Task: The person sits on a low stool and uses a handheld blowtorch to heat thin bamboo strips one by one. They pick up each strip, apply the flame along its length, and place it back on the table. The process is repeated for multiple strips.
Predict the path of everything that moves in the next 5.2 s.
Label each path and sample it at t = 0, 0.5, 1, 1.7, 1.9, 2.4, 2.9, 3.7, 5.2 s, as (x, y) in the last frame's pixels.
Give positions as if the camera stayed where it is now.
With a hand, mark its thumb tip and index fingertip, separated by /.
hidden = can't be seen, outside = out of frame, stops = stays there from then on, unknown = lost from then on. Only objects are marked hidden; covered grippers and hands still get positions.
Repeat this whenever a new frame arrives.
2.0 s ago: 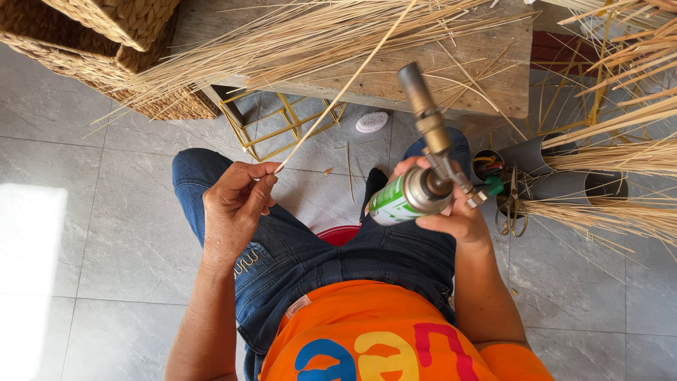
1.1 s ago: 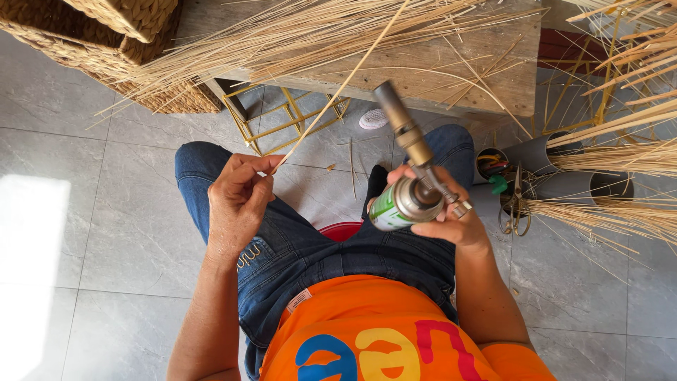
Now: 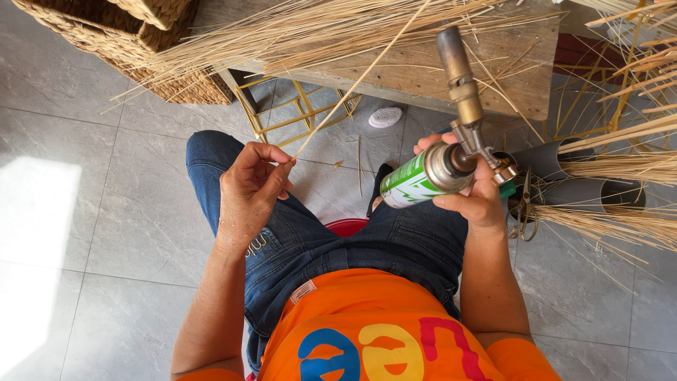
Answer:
blowtorch with green and white gas canister: (449, 166) (451, 170) (407, 199) (399, 173) (409, 172) (406, 171) (385, 215) (400, 199) (367, 176)
thin bamboo strip: (354, 85) (312, 74) (217, 149) (312, 185) (351, 160) (308, 169) (301, 115) (302, 123) (417, 60)
left hand: (291, 163)/(285, 158) (284, 151)/(285, 136) (268, 127)/(261, 121) (348, 188)/(348, 172) (331, 213)/(334, 191) (288, 186)/(290, 178) (262, 167)/(262, 158) (263, 172)/(263, 164) (368, 95)/(374, 84)
right hand: (435, 203)/(444, 140) (437, 207)/(448, 143) (406, 233)/(400, 177) (394, 209)/(393, 137) (402, 209)/(399, 142) (403, 209)/(401, 143) (398, 248)/(375, 195) (407, 236)/(393, 178) (365, 199)/(365, 159)

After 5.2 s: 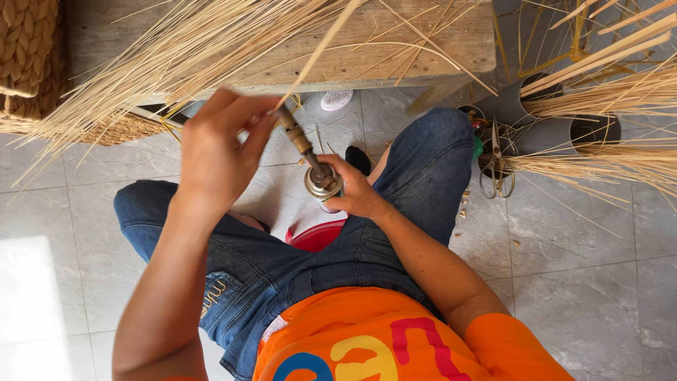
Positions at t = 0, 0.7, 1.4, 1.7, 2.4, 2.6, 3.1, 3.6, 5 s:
blowtorch with green and white gas canister: (322, 178) (285, 183) (320, 174) (330, 165) (333, 162) (334, 159) (344, 192) (345, 206) (378, 183)
thin bamboo strip: hidden hidden hidden hidden hidden hidden (218, 60) (238, 75) (280, 85)
left hand: (271, 115)/(272, 102) (378, 50)/(380, 43) (209, 45)/(210, 47) (258, 48)/(254, 43) (223, 0)/(226, 9) outside (192, 146)/(178, 135) (202, 181)/(190, 173) (210, 216)/(206, 207)
right hand: (326, 202)/(314, 162) (301, 212)/(295, 181) (321, 200)/(315, 159) (326, 191)/(324, 149) (329, 189)/(328, 146) (329, 188)/(329, 145) (347, 226)/(334, 173) (349, 244)/(333, 184) (381, 222)/(369, 162)

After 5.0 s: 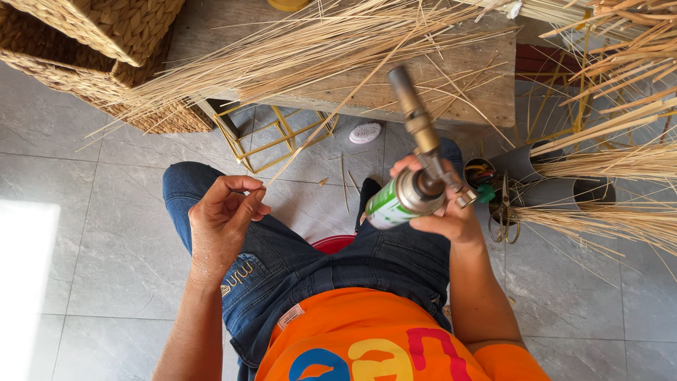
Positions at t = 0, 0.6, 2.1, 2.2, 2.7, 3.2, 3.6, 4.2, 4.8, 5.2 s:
blowtorch with green and white gas canister: (419, 188) (413, 202) (417, 195) (415, 194) (375, 204) (386, 180) (395, 176) (387, 219) (396, 208) (392, 212)
thin bamboo strip: (349, 95) (338, 100) (312, 97) (298, 96) (159, 166) (172, 174) (223, 184) (303, 123) (319, 118) (324, 109)
left hand: (260, 193)/(258, 185) (266, 187)/(263, 177) (274, 180)/(275, 164) (277, 176)/(279, 165) (312, 183)/(308, 174) (310, 254)/(307, 243) (214, 188)/(212, 182) (222, 183)/(220, 176) (231, 187)/(230, 178) (226, 191)/(224, 181)
right hand: (414, 224)/(416, 168) (413, 239)/(405, 184) (413, 229)/(411, 173) (412, 227)/(410, 169) (374, 238)/(369, 179) (378, 215)/(382, 157) (387, 212)/(393, 152) (392, 251)/(379, 196) (397, 242)/(388, 186) (395, 247)/(381, 189)

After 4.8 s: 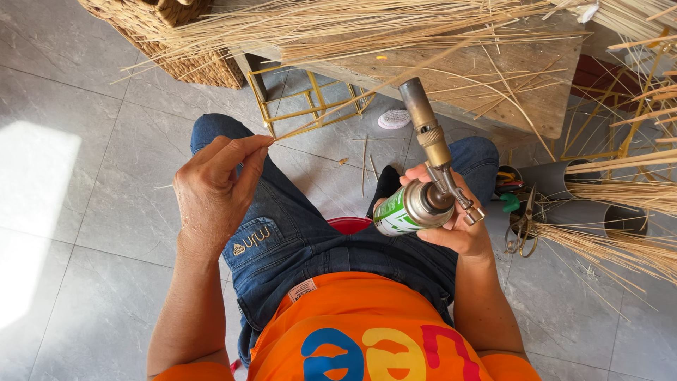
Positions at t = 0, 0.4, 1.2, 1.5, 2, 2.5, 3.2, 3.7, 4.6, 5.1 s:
blowtorch with green and white gas canister: (427, 200) (421, 204) (443, 194) (479, 176) (407, 218) (424, 174) (357, 187) (356, 190) (377, 174) (401, 167)
thin bamboo strip: (370, 92) (377, 83) (395, 78) (397, 78) (392, 80) (398, 79) hidden hidden hidden hidden
long thin bamboo strip: hidden hidden hidden hidden hidden hidden hidden hidden outside (282, 58)
left hand: (266, 148)/(267, 138) (261, 152)/(261, 141) (258, 154)/(259, 143) (259, 155)/(261, 144) (266, 150)/(266, 141) (281, 128)/(284, 120) (445, 82)/(445, 83) (366, 32)/(363, 28) outside (257, 86)/(256, 83)
right hand: (421, 235)/(424, 176) (417, 239)/(415, 178) (433, 228)/(444, 170) (457, 208)/(482, 152) (412, 250)/(401, 194) (410, 202)/(428, 154) (353, 207)/(356, 167) (355, 211)/(357, 174) (369, 198)/(377, 158) (388, 190)/(403, 150)

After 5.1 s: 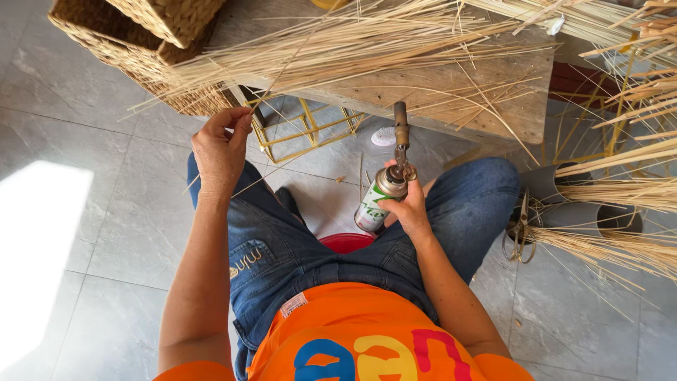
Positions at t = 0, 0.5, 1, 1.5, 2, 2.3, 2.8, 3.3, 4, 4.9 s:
blowtorch with green and white gas canister: (391, 180) (416, 186) (415, 187) (412, 190) (413, 191) (421, 193) (389, 223) (387, 223) (386, 223) (435, 203)
long thin bamboo strip: (270, 87) (313, 150) (319, 100) (329, 78) (343, 50) (353, 29) (357, 69) (353, 80) (363, 85) (378, 97)
short thin bamboo strip: (277, 169) (267, 165) (257, 162) (292, 6) (267, 31) stops
left hand: (248, 114)/(247, 111) (270, 158)/(274, 158) (318, 128)/(323, 130) (367, 7)/(367, 10) (336, 17)/(342, 19) (305, 52)/(307, 48) (296, 123)/(297, 116) (282, 143)/(285, 135) (281, 155)/(282, 145) (261, 181)/(263, 169)
right hand: (380, 203)/(392, 164) (401, 209)/(419, 167) (399, 209)/(417, 169) (396, 211)/(416, 174) (396, 212)/(417, 175) (403, 215)/(424, 175) (388, 254)/(383, 200) (386, 254)/(380, 202) (387, 255)/(381, 202) (422, 235)/(437, 180)

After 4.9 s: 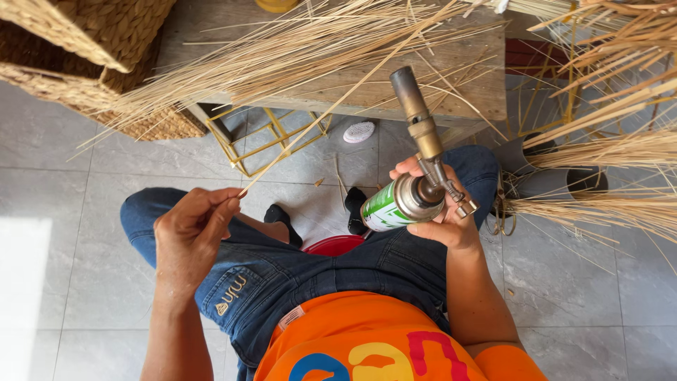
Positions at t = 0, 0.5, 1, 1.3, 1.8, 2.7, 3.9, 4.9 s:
blowtorch with green and white gas canister: (418, 196) (469, 166) (523, 123) (567, 91) (455, 170) (385, 222) (417, 187) (368, 197)
long thin bamboo strip: (344, 97) (353, 100) (355, 103) (354, 106) (335, 95) (332, 95) (309, 92) (158, 177)
left hand: (237, 202)/(238, 189) (229, 213)/(229, 200) (224, 219)/(224, 206) (226, 215)/(226, 202) (245, 182)/(245, 168) (260, 164)/(262, 152) (262, 166)/(268, 153) (313, 168)/(308, 161)
right hand: (411, 229)/(416, 172) (451, 199)/(474, 139) (494, 158)/(538, 93) (530, 129)/(580, 65) (446, 205)/(455, 145) (398, 253)/(376, 199) (411, 223)/(411, 166) (369, 232)/(361, 174)

